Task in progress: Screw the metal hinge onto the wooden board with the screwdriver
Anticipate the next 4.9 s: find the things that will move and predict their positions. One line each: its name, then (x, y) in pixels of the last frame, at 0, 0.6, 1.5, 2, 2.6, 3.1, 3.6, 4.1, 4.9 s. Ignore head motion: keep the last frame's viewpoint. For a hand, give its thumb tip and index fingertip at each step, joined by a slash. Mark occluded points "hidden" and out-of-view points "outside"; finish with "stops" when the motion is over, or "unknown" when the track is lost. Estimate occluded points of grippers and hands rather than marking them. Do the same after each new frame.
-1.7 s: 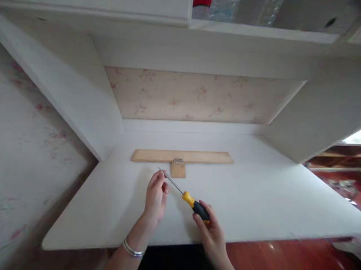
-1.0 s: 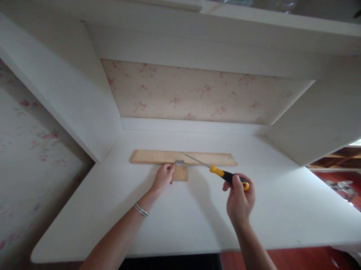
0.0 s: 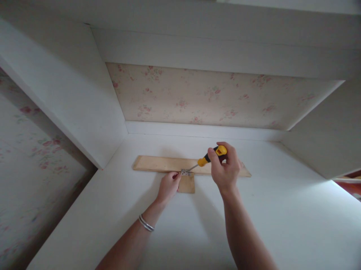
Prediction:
yellow and black screwdriver: (207, 159) (195, 159) (189, 162) (186, 164) (187, 164) (185, 165) (189, 162) (187, 161) (179, 159)
right hand: (210, 150)/(216, 145) (193, 160)/(197, 144) (190, 167)/(185, 154) (193, 167)/(184, 154) (191, 168)/(186, 154) (191, 170)/(184, 153) (194, 168)/(187, 153) (184, 159)/(190, 153) (179, 164)/(172, 148)

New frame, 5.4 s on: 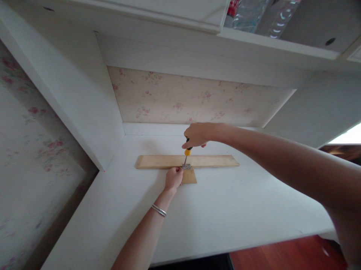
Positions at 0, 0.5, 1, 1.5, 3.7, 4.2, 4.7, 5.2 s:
right hand: (186, 150)/(190, 144) (186, 153)/(181, 141) (190, 152)/(187, 143) (182, 147)/(184, 138) (189, 145)/(183, 141) (188, 147)/(179, 139) (188, 143)/(181, 136) (189, 147)/(181, 138)

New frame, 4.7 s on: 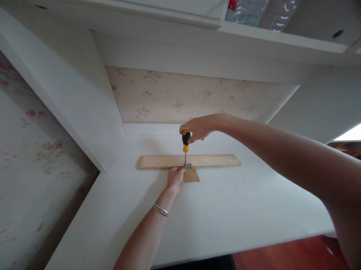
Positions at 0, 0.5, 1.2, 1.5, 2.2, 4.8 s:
yellow and black screwdriver: (186, 146) (187, 146) (192, 148) (189, 148) (187, 147) (190, 151)
right hand: (189, 143)/(182, 136) (190, 147)/(181, 138) (184, 137)/(183, 132) (186, 140)/(184, 134) (184, 142)/(185, 134) (181, 147)/(188, 140)

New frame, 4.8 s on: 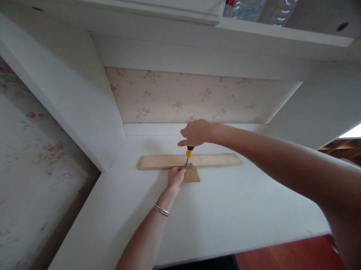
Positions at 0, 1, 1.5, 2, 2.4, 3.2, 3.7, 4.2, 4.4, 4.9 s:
yellow and black screwdriver: (190, 151) (221, 146) (275, 164) (275, 170) (273, 170) stops
right hand: (181, 148)/(188, 140) (229, 139)/(234, 150) (284, 170)/(282, 171) (283, 176)/(285, 175) (278, 176)/(286, 175) (287, 180)/(287, 182) (206, 179)/(204, 174) (201, 187)/(199, 175) (200, 187)/(199, 175) (201, 176)/(199, 169)

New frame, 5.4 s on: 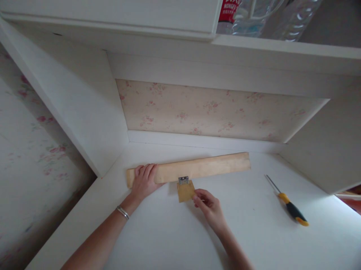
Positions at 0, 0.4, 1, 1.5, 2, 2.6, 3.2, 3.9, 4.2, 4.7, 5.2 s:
right hand: (195, 198)/(193, 194) (194, 193)/(197, 190) (195, 190)/(192, 188) (194, 191)/(193, 191) (192, 188)/(193, 188) (191, 180)/(190, 183) (192, 188)/(194, 187) (189, 176)/(189, 177) (192, 181)/(192, 181) (191, 187)/(193, 186) (191, 182)/(191, 182)

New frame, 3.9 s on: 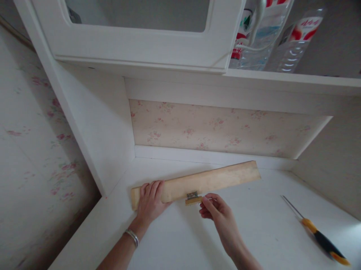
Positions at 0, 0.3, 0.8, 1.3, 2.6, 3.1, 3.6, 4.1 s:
wooden board with hinged block: (195, 184) (194, 184) (195, 183) (196, 185) (231, 175) (241, 169) (247, 171) (249, 170)
left hand: (171, 198)/(165, 183) (170, 198)/(164, 182) (171, 197)/(164, 182) (170, 198)/(165, 182) (210, 186)/(205, 167) (229, 176)/(219, 167) (238, 178)/(227, 170) (239, 174)/(231, 165)
right hand: (205, 198)/(204, 199) (208, 204)/(206, 203) (205, 210)/(206, 209) (207, 205)/(206, 205) (263, 241)/(258, 241) (261, 240)/(256, 242) (255, 236)/(253, 241) (255, 235)/(252, 241)

